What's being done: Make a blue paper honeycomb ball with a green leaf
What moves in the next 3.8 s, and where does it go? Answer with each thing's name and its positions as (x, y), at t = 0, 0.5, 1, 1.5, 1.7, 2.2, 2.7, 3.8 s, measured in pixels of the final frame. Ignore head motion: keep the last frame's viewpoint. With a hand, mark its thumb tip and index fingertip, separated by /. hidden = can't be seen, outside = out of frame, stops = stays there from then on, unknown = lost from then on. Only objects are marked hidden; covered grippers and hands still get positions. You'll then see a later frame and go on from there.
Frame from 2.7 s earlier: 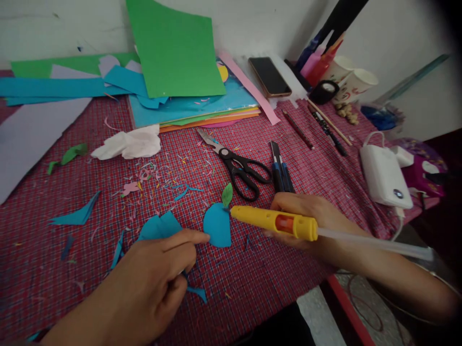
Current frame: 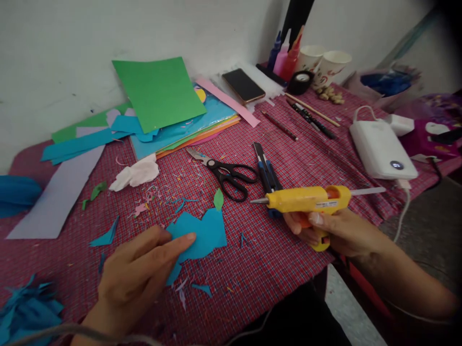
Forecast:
yellow hot glue gun: (307, 201) (298, 231) (278, 174) (283, 157) stops
blue and black utility knife: (267, 176) (267, 176) (267, 176) (267, 176) (267, 176) (273, 174) (283, 180) (283, 180)
folded blue paper semicircle: (191, 235) (195, 225) (196, 243) (194, 241) (191, 243) (205, 236) (215, 250) (206, 230)
left hand: (170, 246)/(194, 237) (180, 238)/(199, 232) (178, 243)/(190, 241) (173, 238)/(190, 232) (173, 240)/(191, 228) (184, 240)/(197, 225) (183, 257)/(193, 247) (192, 236)/(199, 228)
right hand: (309, 218)/(299, 231) (282, 244)/(273, 227) (294, 189)/(284, 173) (294, 157)/(278, 155) (297, 158)/(278, 154) (278, 208)/(278, 214) (217, 253)/(221, 258) (244, 242)/(227, 236)

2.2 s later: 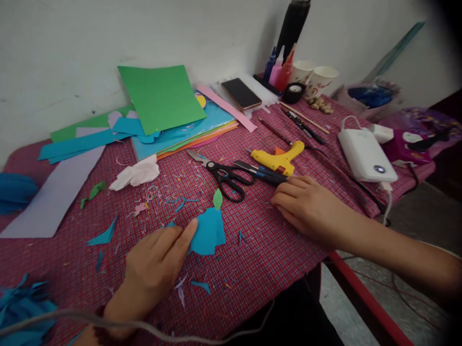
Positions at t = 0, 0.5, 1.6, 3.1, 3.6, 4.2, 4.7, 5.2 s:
blue and black utility knife: (269, 176) (278, 182) stops
folded blue paper semicircle: (204, 234) (213, 247) (202, 229) (209, 228) stops
left hand: (184, 238)/(197, 223) (184, 252)/(194, 243) (192, 233)/(198, 226) (204, 228)/(208, 223) (204, 235)/(210, 226) stops
right hand: (274, 207)/(274, 213) (216, 249)/(220, 254) (241, 239)/(226, 235) stops

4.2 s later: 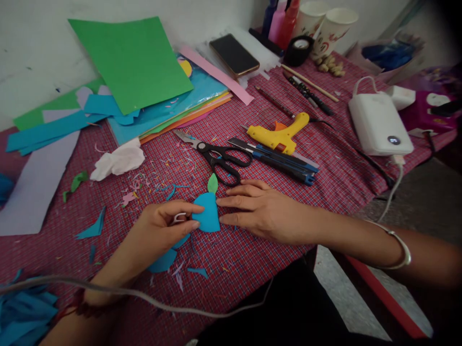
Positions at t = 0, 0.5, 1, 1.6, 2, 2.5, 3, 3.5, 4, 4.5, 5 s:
folded blue paper semicircle: hidden hidden hidden hidden hidden hidden hidden hidden (164, 235) (168, 233) (166, 267)
left hand: (199, 222)/(205, 212) (199, 223)/(205, 213) (200, 223)/(206, 214) (202, 219)/(204, 197) (202, 217)/(207, 197) (201, 218)/(207, 197) (201, 218)/(207, 197) (202, 244)/(216, 235) (146, 242)/(156, 227) (143, 246)/(144, 247) (141, 273)/(133, 286)
right hand: (240, 225)/(221, 223) (240, 226)/(222, 223) (239, 226)/(221, 223) (239, 226)/(221, 223) (239, 226)/(221, 223) (241, 221)/(218, 215) (237, 238)/(216, 222) (236, 235)/(214, 223) (230, 226)/(212, 217) (230, 225)/(212, 214) (223, 258)/(205, 235)

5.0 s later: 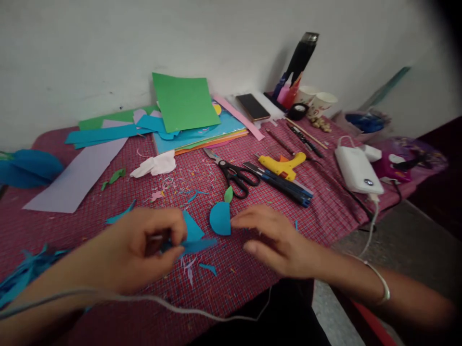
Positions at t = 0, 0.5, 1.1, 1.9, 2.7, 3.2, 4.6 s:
yellow hot glue gun: (282, 167) (282, 167) (279, 165) hidden (267, 201) stops
folded blue paper semicircle: (195, 246) (220, 229) (189, 198) (188, 204) (197, 241) (192, 237) (201, 240)
left hand: (176, 247)/(170, 256) (219, 232)/(213, 243) (189, 202)/(183, 204) (191, 200)/(185, 192) (201, 232)/(211, 233) (195, 229)/(201, 231) (203, 237)/(220, 233)
right hand: (241, 244)/(228, 225) (256, 223)/(250, 222) (292, 171)/(292, 174) unknown

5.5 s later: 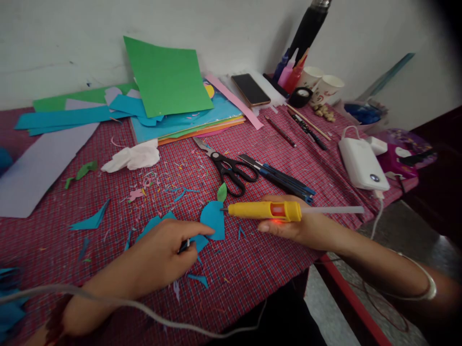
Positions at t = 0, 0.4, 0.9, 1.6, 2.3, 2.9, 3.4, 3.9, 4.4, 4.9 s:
yellow hot glue gun: (267, 210) (267, 214) (266, 217) (270, 231) (273, 239) (262, 229) (261, 230) (262, 231) (254, 226) (248, 217)
folded blue paper semicircle: (198, 243) (199, 243) (200, 242) (200, 242) (200, 242) (189, 253) (184, 245) (186, 243) stops
left hand: (193, 246)/(216, 238) (193, 246)/(216, 238) (194, 245)/(215, 237) (194, 245)/(215, 237) (194, 245)/(215, 236) (182, 260)/(214, 247) (182, 248)/(204, 231) (183, 247)/(205, 233) (184, 250)/(206, 240) (183, 249)/(207, 241)
right hand: (255, 227)/(260, 226) (255, 231)/(262, 226) (254, 235)/(264, 228) (257, 252)/(272, 239) (263, 262)/(277, 249) (249, 248)/(267, 236) (248, 249)/(266, 237) (249, 252)/(268, 240) (241, 246)/(259, 235) (234, 234)/(250, 226)

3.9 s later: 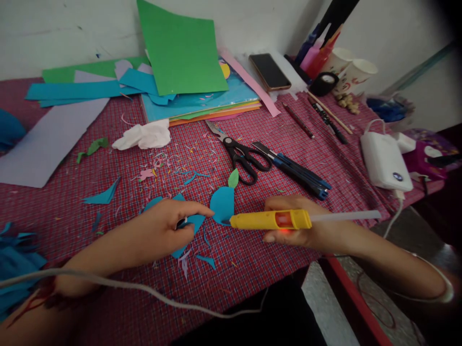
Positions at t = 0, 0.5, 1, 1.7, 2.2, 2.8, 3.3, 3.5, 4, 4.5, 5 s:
yellow hot glue gun: (274, 220) (266, 214) (260, 205) (263, 196) (272, 194) (283, 198) (304, 165) (299, 168) (314, 171) stops
folded blue paper semicircle: (194, 226) (195, 225) (197, 225) (195, 226) (196, 227) (194, 227) (190, 233) (197, 225) (227, 235) (237, 232) (247, 260)
left hand: (192, 229)/(213, 218) (193, 232)/(214, 224) (192, 230)/(215, 225) (191, 232)/(213, 224) (192, 231)/(215, 223) (191, 231)/(213, 222) (192, 231)/(212, 222) (199, 223)/(211, 195) (219, 222)/(212, 209) (217, 260)/(230, 252) (224, 276)/(245, 282)
right hand: (260, 238)/(279, 229) (251, 232)/(269, 223) (245, 221)/(261, 214) (250, 208)/(253, 204) (257, 205)/(262, 202) (268, 212)/(278, 210) (297, 175)/(302, 155) (301, 182)/(299, 160) (260, 247)/(257, 238) (234, 219)/(249, 232) (234, 224)/(251, 235)

